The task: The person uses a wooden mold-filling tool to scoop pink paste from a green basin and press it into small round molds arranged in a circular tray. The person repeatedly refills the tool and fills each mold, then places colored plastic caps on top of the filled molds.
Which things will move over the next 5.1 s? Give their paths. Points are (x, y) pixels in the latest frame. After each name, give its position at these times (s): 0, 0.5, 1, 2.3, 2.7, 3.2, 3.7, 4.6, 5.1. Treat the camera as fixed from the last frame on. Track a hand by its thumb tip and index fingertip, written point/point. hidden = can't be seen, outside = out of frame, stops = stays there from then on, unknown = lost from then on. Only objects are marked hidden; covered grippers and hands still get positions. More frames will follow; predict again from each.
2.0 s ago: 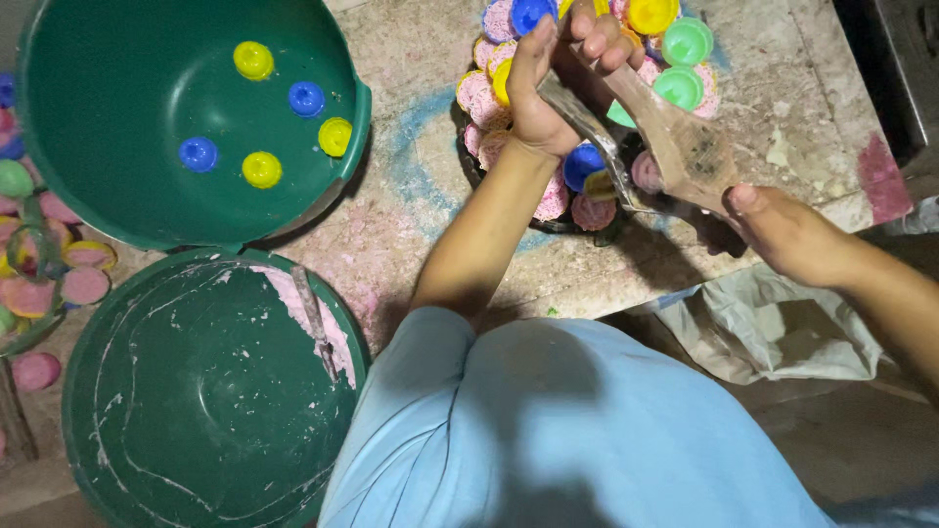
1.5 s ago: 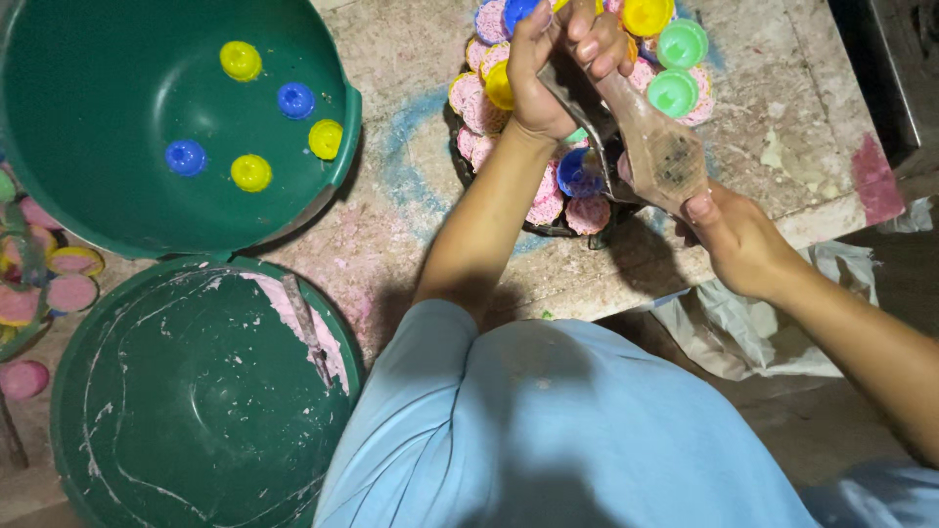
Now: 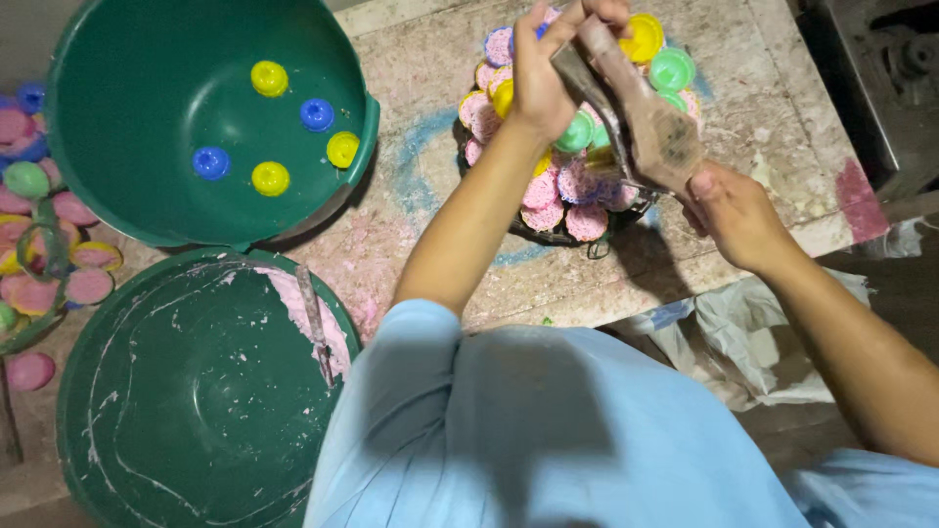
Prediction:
wooden press half with brass barrel: (622, 154) (655, 124) (594, 123) (599, 92) (672, 60) (740, 147) (781, 165) (514, 357) (290, 492)
wooden press half with white plunger: (665, 142) (701, 120) (624, 89) (632, 65) (717, 46) (785, 144) (822, 170) (575, 388) (405, 497)
left hand: (555, 10)/(593, 28) (555, 153)/(551, 109) outside/(524, 29) (537, 47)/(570, 67) (551, 136)/(568, 85) (535, 158)/(555, 129) (554, 157)/(574, 131) (621, 404)/(665, 367) (279, 477)/(304, 431)
right hand: (703, 177)/(691, 209) (726, 166)/(704, 190) (663, 101)/(677, 147) (673, 76)/(678, 115) (748, 92)/(707, 131) (796, 207)/(728, 204) (826, 229)/(759, 218) (612, 403)/(637, 316) (437, 467)/(437, 419)

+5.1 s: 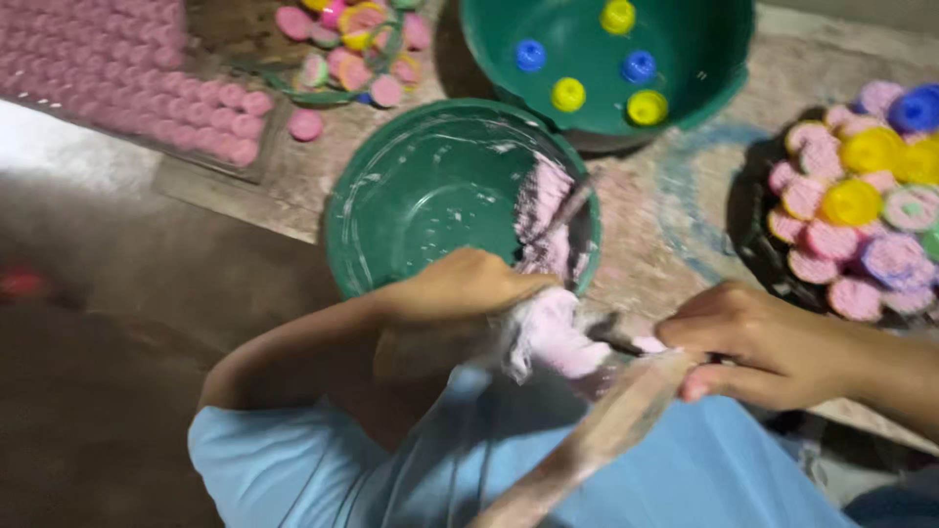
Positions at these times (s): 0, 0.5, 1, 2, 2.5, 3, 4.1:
wooden press half with brass barrel: (516, 334) (459, 222) (401, 171) (426, 171) (429, 160) (489, 210) (478, 140)
wooden press half with white plunger: (624, 403) (542, 146) (438, 88) (476, 89) (469, 82) (556, 165) (508, 45)
narrow paste spatula: (565, 213) (565, 213) (573, 243) (559, 226) (566, 265) (499, 215) (521, 195)
left hand: (521, 317)/(554, 298) (473, 250)/(487, 244) (440, 184)/(435, 164) (463, 192)/(461, 176) (455, 167)/(446, 139) (518, 233)/(525, 192) (483, 134)/(438, 55)
right hand: (692, 395)/(693, 361) (623, 183)/(615, 171) (613, 251)/(596, 229) (571, 250)/(571, 222) (595, 281)/(580, 272) (541, 233)/(505, 207) (544, 239)/(541, 200)

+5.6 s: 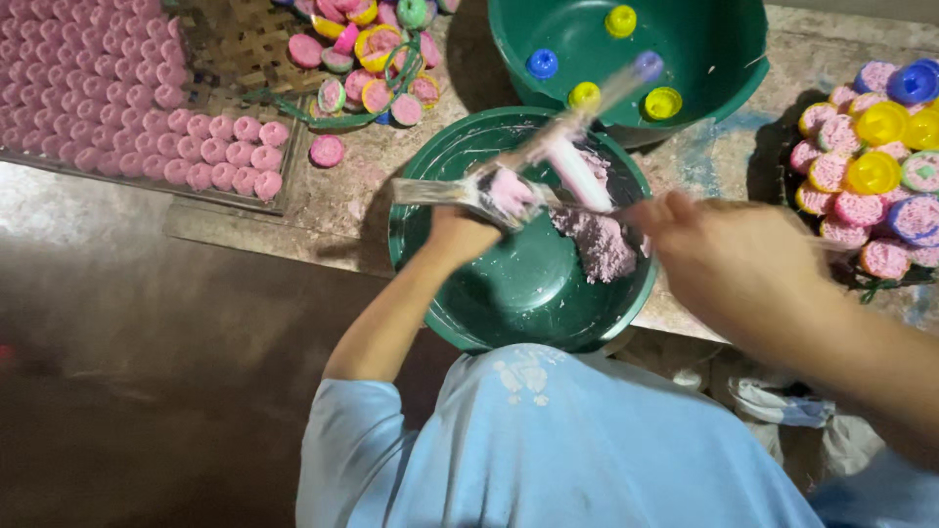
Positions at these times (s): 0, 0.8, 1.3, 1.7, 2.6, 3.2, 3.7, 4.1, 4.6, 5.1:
wooden press half with brass barrel: (499, 198) (491, 153) (455, 177) (486, 144) (513, 187) (604, 312) (736, 363) outside outside outside
wooden press half with white plunger: (550, 139) (512, 64) (549, 84) (536, 30) (609, 89) (782, 378) (810, 382) outside outside outside
narrow paste spatula: (587, 210) (537, 216) (638, 108) (577, 129) (622, 235) stops
left hand: (530, 213)/(524, 168) (507, 163)/(485, 112) (475, 215)/(483, 193) (525, 173)/(525, 154) (535, 218)/(549, 205) (628, 331)/(638, 300) (755, 386)/(754, 353) (757, 331)/(767, 286) (743, 300)/(746, 276) outside
right hand: (642, 239)/(624, 214) (579, 244)/(563, 202) (687, 145)/(671, 105) (603, 169)/(597, 138) (645, 194)/(632, 151) (763, 392)/(801, 335) (831, 470)/(773, 380) outside outside outside

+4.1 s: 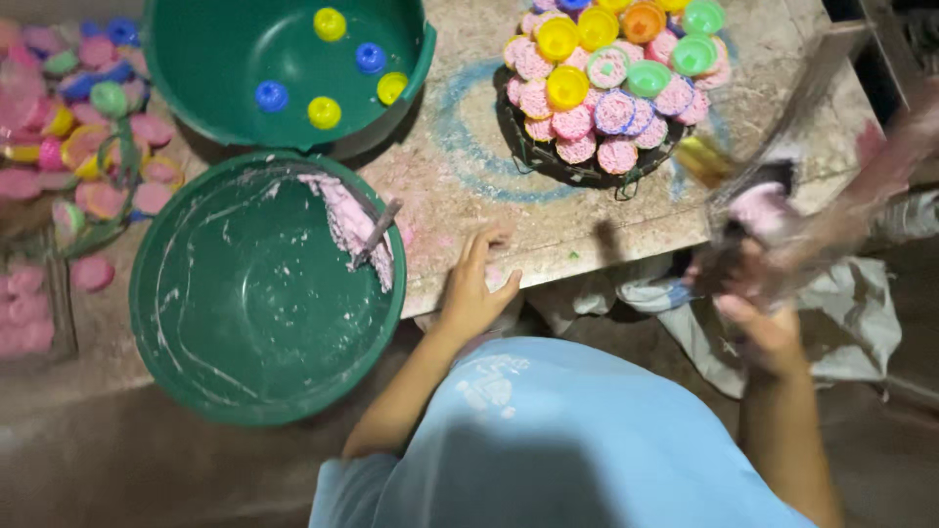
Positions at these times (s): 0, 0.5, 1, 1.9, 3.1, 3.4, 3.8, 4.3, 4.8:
wooden press half with brass barrel: (741, 198) (696, 157) (631, 108) (630, 54) (657, 14) (606, 80) (583, 78) stops
wooden press half with white plunger: (814, 235) (781, 176) (701, 62) (676, 19) outside (648, 42) (618, 42) (611, 48) (607, 40)
left hand: (518, 275)/(506, 232) (514, 246)/(517, 220) outside outside (553, 44)/outside outside outside outside outside
right hand: (719, 309)/(719, 266) (776, 243)/(704, 219) (734, 107)/(684, 141) (711, 46)/(720, 107) (748, 21)/(704, 70) (683, 57)/(658, 109) (651, 52)/(672, 105) (645, 58)/(667, 105) (639, 52)/(662, 98)

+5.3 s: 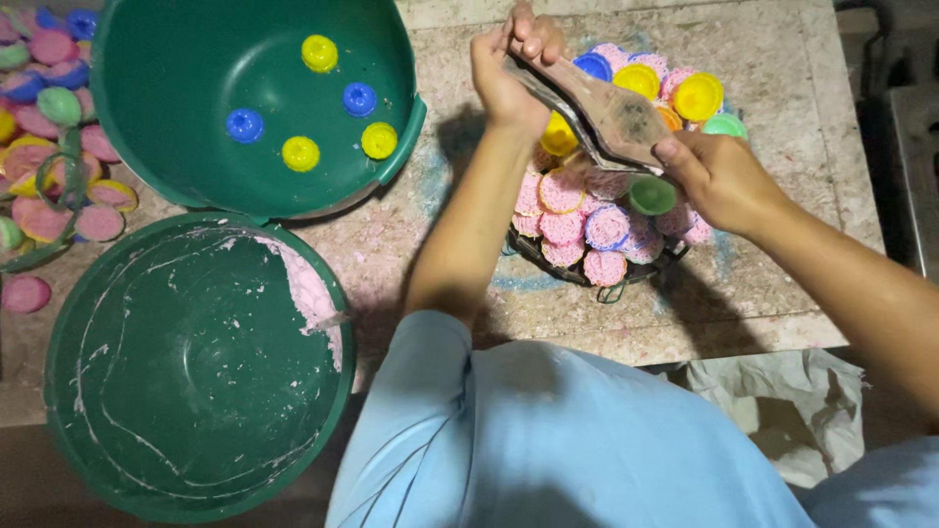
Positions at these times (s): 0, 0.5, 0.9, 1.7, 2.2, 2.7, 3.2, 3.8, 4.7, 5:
wooden press half with brass barrel: (594, 144) (622, 108) (531, 289) (168, 335) (118, 289) (102, 248) (123, 250) (117, 242) (250, 336) (262, 334)
wooden press half with white plunger: (624, 120) (663, 93) (586, 242) (366, 462) (150, 186) (111, 173) (134, 178) (120, 171) (291, 275) (325, 279)
narrow paste spatula: (329, 323) (329, 323) (329, 323) (329, 323) (299, 338) (344, 330) (342, 277) (352, 313) (328, 308) (262, 363)
left hand: (499, 30)/(523, 36) (553, 145)/(538, 101) (552, 293)/(563, 251) (227, 379)/(256, 345) (175, 298)/(196, 288) (143, 251)/(142, 240) (166, 256)/(165, 248) (163, 249)/(163, 243) (266, 348)/(259, 290) (279, 343)/(286, 299)
right hand: (664, 149)/(679, 181) (697, 134)/(694, 164) (627, 319)/(636, 257) (421, 443)/(421, 407) (308, 343)/(289, 313) (366, 353)/(366, 328) (359, 318)/(344, 276) (359, 340)/(358, 316) (349, 346)/(358, 330) (290, 414)/(262, 369)

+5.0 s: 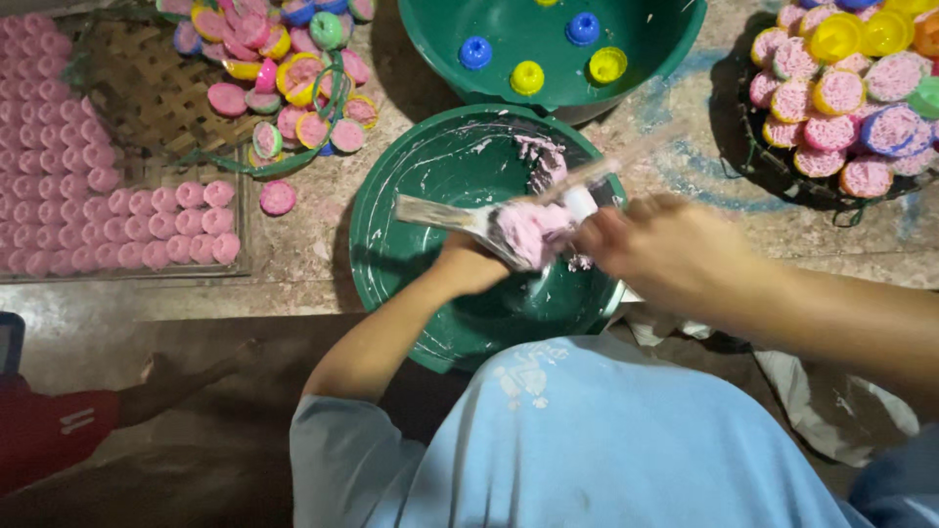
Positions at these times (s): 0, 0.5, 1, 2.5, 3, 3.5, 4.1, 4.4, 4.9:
wooden press half with brass barrel: (511, 235) (509, 219) (490, 202) (519, 213) (487, 151) (464, 114) (679, 230) (856, 242) (919, 227)
wooden press half with white plunger: (584, 179) (563, 154) (536, 128) (576, 147) (520, 64) (463, 26) (911, 141) outside outside
narrow paste spatula: (565, 235) (578, 228) (594, 218) (584, 218) (559, 203) (539, 201) (554, 226) stops
left hand: (531, 241)/(533, 203) (539, 224)/(531, 176) (535, 206)/(531, 159) (537, 206)/(534, 152) (520, 151)/(479, 74) (491, 118)/(417, 46) (695, 264)/(702, 267) (882, 283)/(882, 251) outside
right hand: (628, 264)/(599, 223) (638, 252)/(618, 214) (685, 260)/(671, 232) (622, 251)/(613, 223) (585, 230)/(572, 192) (592, 236)/(571, 205) outside outside outside

